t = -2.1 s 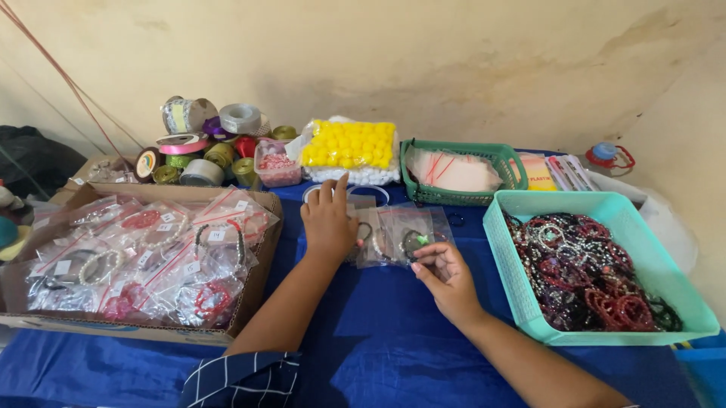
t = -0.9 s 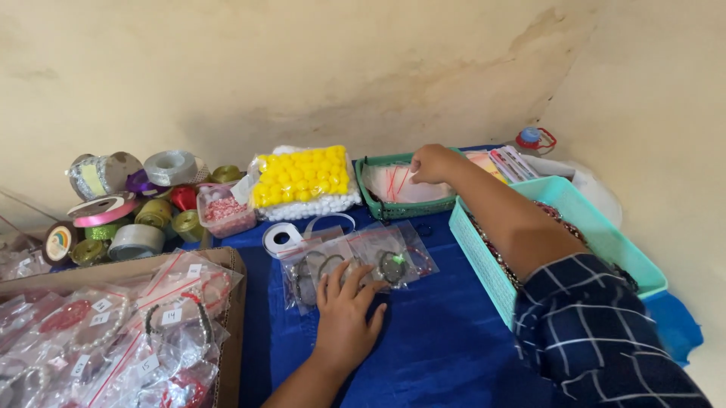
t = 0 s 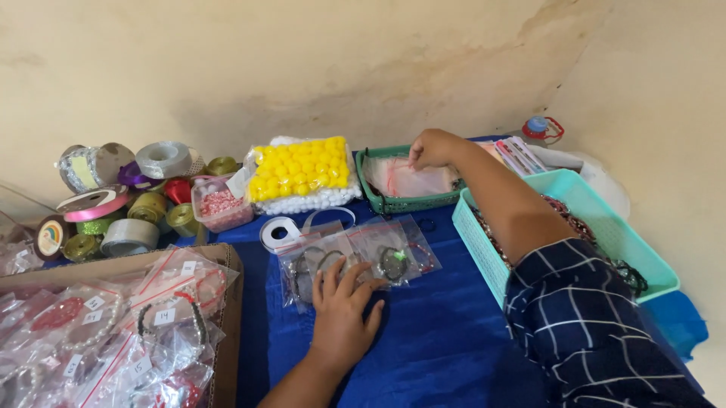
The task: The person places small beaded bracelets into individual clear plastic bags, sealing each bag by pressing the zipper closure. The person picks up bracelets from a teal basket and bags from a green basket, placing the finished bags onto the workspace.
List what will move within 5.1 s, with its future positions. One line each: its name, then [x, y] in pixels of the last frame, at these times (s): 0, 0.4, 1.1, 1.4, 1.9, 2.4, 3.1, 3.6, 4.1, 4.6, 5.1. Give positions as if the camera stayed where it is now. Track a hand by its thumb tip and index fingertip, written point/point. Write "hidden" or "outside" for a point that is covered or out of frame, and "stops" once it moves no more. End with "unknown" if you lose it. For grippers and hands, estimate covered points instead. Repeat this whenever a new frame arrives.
clear plastic zip bag: [411, 177] [389, 182] [376, 293] [383, 295] [380, 289] [384, 292] [384, 319] [384, 314] stops
red beaded bracelet: [598, 280] [598, 280] [598, 280] [598, 280] [598, 280] [598, 280] [598, 280] [598, 280] [598, 280] [576, 270] [569, 267]
left hand: [380, 306]/[381, 283] [373, 300]/[369, 279] [378, 296]/[371, 290] [379, 302]/[374, 297] [380, 304]/[368, 260] [373, 299]/[368, 289] [385, 312]/[377, 298] [375, 296]/[373, 290] stops
right hand: [415, 171]/[414, 165] [412, 204]/[405, 193] [385, 303]/[391, 299] [389, 291]/[393, 286] [395, 290]/[402, 288] [402, 285]/[391, 277] [395, 289]/[389, 283] [401, 294]/[400, 272] [560, 241]/[552, 233] [588, 267]/[569, 253] [575, 260]/[571, 253]

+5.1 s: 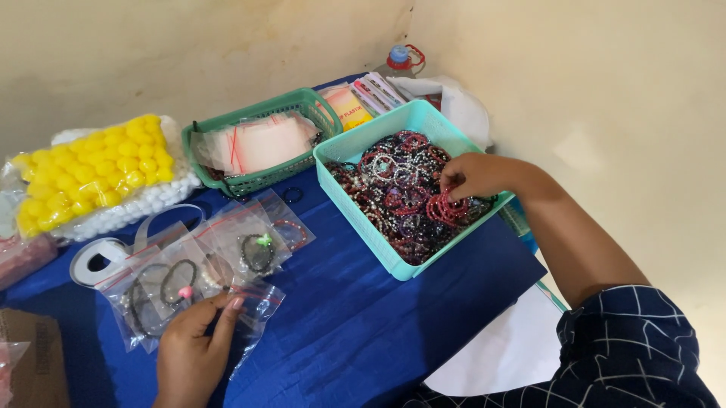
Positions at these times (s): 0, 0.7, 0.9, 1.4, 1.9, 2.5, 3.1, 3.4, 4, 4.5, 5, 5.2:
clear plastic zip bag: [254, 318] [253, 319] [253, 318] [235, 327] [234, 358] [234, 358] [234, 358] [234, 358] [234, 358] [241, 347] [235, 336] [229, 333]
red beaded bracelet: [447, 207] [413, 176] [400, 179] [295, 264] [229, 294] [232, 294] [224, 301] [223, 302] [235, 290] [252, 264] [250, 267] [250, 270]
left hand: [238, 304]/[235, 299] [238, 306]/[233, 301] [240, 306]/[234, 300] [236, 305]/[222, 295] [235, 311]/[218, 282] [240, 305]/[222, 273] [240, 303]/[217, 267] [237, 303]/[215, 266] [241, 308]/[210, 266] [270, 330]/[235, 302] [253, 316]/[228, 293] [242, 308]/[218, 282]
right hand: [450, 200]/[447, 193] [423, 160]/[418, 166] [409, 155]/[399, 157] [309, 229]/[308, 226] [268, 254]/[267, 249] [264, 277]/[279, 261] [264, 284]/[266, 267] [260, 287]/[258, 260] [268, 273]/[261, 258] [277, 249]/[272, 236] stops

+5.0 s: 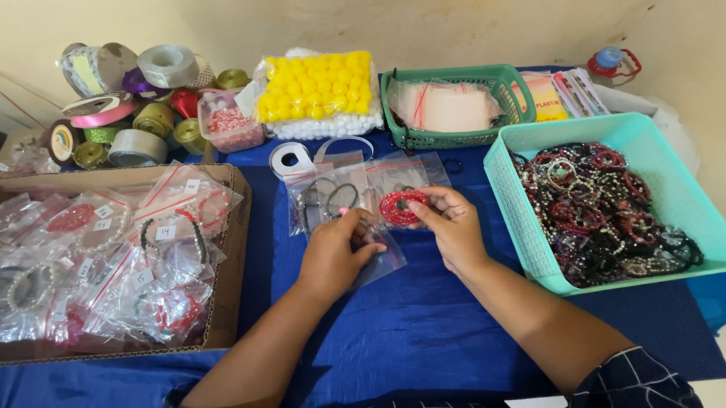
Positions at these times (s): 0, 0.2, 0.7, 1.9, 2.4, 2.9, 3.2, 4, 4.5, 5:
clear plastic zip bag: [378, 256] [377, 251] [374, 247] [372, 248] [376, 250] [376, 248] [377, 249] [380, 265] [379, 266] [400, 264]
red beaded bracelet: [403, 207] [403, 210] [405, 214] [405, 213] [400, 218] [397, 225] [393, 231] [391, 238] [384, 244] [398, 257]
left hand: [384, 250]/[371, 222] [380, 239]/[369, 209] [372, 233]/[370, 196] [370, 230]/[379, 207] [375, 232]/[376, 201] [373, 231]/[371, 200] [376, 235]/[371, 201] [383, 240]/[380, 209] [379, 232]/[377, 223] [382, 242]/[380, 233]
right hand: [416, 205]/[416, 192] [417, 206]/[417, 193] [414, 208]/[412, 197] [413, 208]/[412, 195] [413, 211]/[412, 196] [405, 219]/[416, 211] [404, 221]/[404, 212] [395, 230]/[391, 217] [392, 236]/[387, 222] [398, 231]/[397, 225]

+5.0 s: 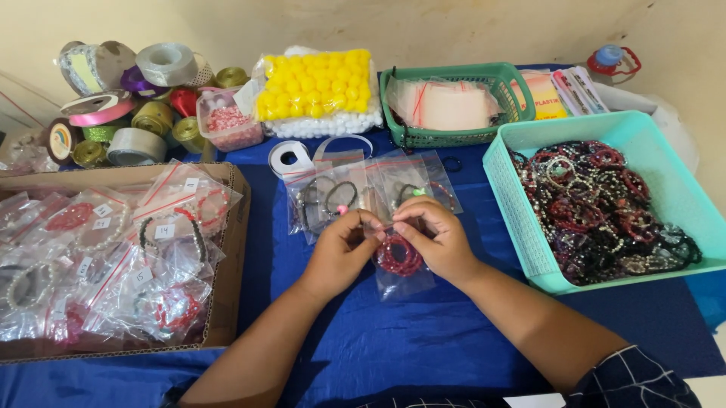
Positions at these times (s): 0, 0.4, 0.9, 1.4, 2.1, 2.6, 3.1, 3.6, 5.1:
clear plastic zip bag: [400, 261] [394, 259] [392, 259] [392, 259] [391, 260] [388, 244] [389, 251] [391, 254] [393, 203]
red beaded bracelet: [398, 254] [395, 269] [393, 269] [392, 270] [392, 270] [389, 256] [389, 261] [392, 263] [393, 211]
left hand: [382, 239]/[380, 230] [381, 233]/[382, 229] [380, 233]/[387, 226] [379, 232]/[385, 225] [383, 233]/[384, 229] [368, 223]/[373, 219] [376, 226]/[380, 226] [382, 230]/[383, 229] [354, 218]/[329, 183]
right hand: [398, 228]/[397, 222] [401, 224]/[408, 201] [399, 228]/[404, 199] [399, 228]/[403, 199] [398, 231]/[405, 210] [411, 216]/[414, 196] [406, 223]/[423, 197] [405, 223]/[420, 199] [392, 163]/[388, 145]

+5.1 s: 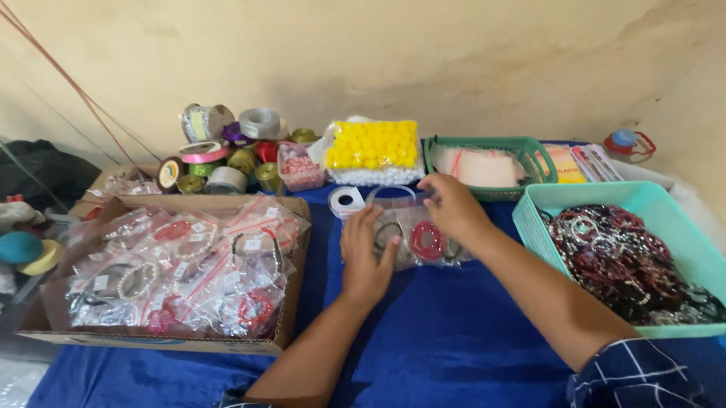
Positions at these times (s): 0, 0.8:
left hand: [396, 239]/[378, 209] [352, 234]/[330, 218]
right hand: [427, 200]/[424, 185] [340, 219]/[339, 201]

